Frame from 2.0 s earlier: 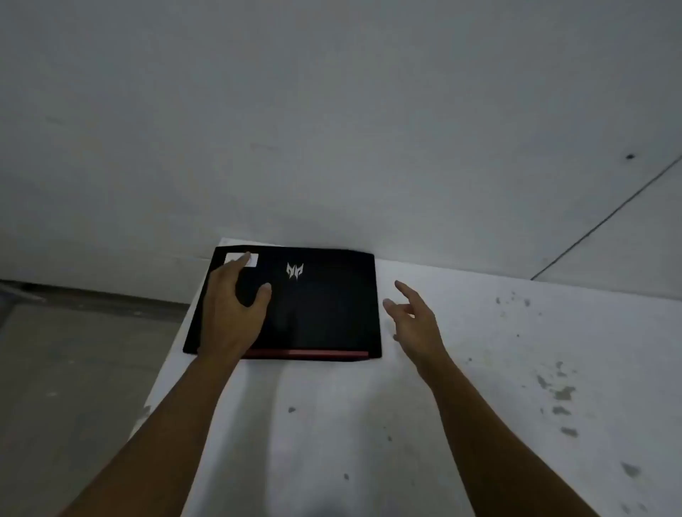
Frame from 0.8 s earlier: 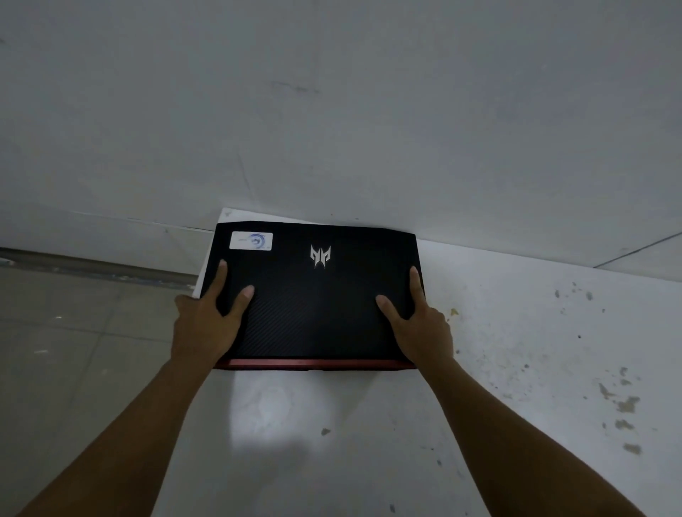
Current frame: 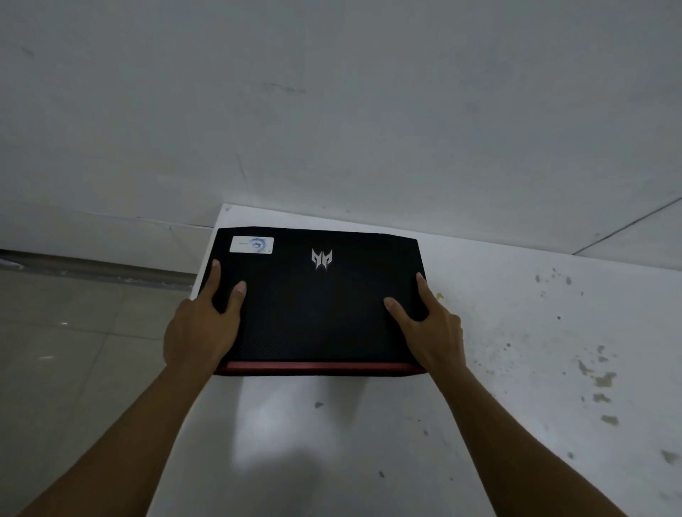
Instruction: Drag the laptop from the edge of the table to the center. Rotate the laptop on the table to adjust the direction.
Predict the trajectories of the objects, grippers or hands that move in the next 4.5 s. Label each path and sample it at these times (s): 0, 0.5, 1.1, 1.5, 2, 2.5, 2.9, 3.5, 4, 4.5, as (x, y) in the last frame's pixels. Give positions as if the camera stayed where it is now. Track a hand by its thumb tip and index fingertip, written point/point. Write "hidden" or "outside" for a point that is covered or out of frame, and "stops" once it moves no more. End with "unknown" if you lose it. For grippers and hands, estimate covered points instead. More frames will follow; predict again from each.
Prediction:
black laptop with red trim: (317, 298) (387, 365) (519, 485) (480, 498) outside outside outside outside outside outside
left hand: (241, 283)/(213, 260) (291, 348)/(245, 302) (425, 476)/(365, 417) (399, 489)/(347, 433) outside/(372, 510) outside/(406, 499) outside/(396, 484) outside/(395, 473) outside outside/(441, 502)
right hand: (390, 297)/(423, 273) (489, 371)/(526, 328) (625, 490)/(650, 434) (575, 500)/(601, 454) outside outside outside/(624, 506) outside/(618, 499) outside outside

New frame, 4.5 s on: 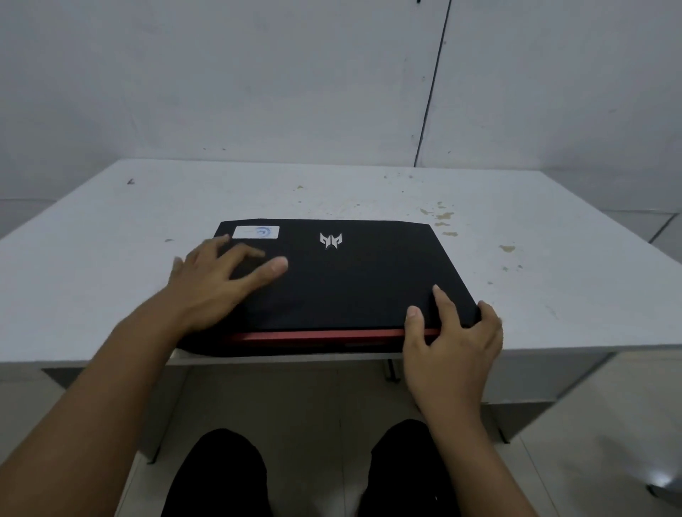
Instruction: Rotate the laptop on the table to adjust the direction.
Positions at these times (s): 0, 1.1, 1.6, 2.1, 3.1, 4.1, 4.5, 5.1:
black laptop with red trim: (330, 279) (320, 280) (326, 280) (324, 275) (328, 275) (341, 266) stops
left hand: (275, 264)/(265, 254) (277, 238)/(241, 229) (283, 242)/(235, 239) (278, 246)/(223, 246) (272, 233)/(248, 251) (279, 265)/(250, 269) (305, 217)/(286, 203) (325, 206)/(306, 194)
right hand: (417, 310)/(438, 287) (394, 264)/(428, 244) (381, 285)/(421, 261) (352, 274)/(395, 249) (329, 313)/(365, 274) (374, 297)/(379, 265) (381, 287)/(397, 270) (376, 283)/(392, 272)

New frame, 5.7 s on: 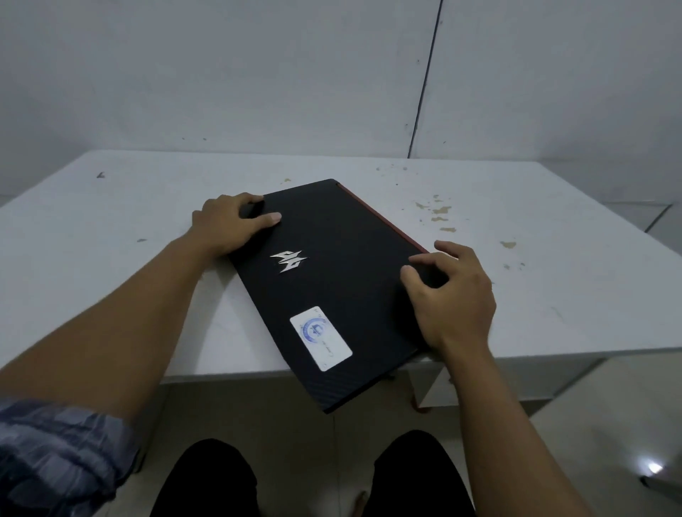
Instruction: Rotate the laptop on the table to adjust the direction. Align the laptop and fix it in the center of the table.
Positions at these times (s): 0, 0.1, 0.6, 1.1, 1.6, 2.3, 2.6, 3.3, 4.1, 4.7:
black laptop with red trim: (335, 269) (333, 270) (337, 269) (336, 261) (340, 254) (340, 253) (333, 256) (330, 257) (328, 263) (321, 284)
left hand: (278, 214)/(260, 202) (274, 217)/(253, 204) (288, 211)/(269, 206) (279, 213)/(254, 207) (270, 224)/(234, 220) (262, 240)/(226, 223) (256, 254)/(212, 237) (252, 252)/(209, 237) (248, 251)/(204, 244) (239, 272)/(191, 259)
right hand: (407, 266)/(408, 262) (416, 264)/(413, 260) (331, 326)/(385, 285) (330, 351)/(391, 272) (391, 336)/(408, 258) (388, 335)/(425, 263) (403, 332)/(421, 256) (426, 245)/(451, 265) (432, 249)/(446, 235) (433, 267)/(446, 251)

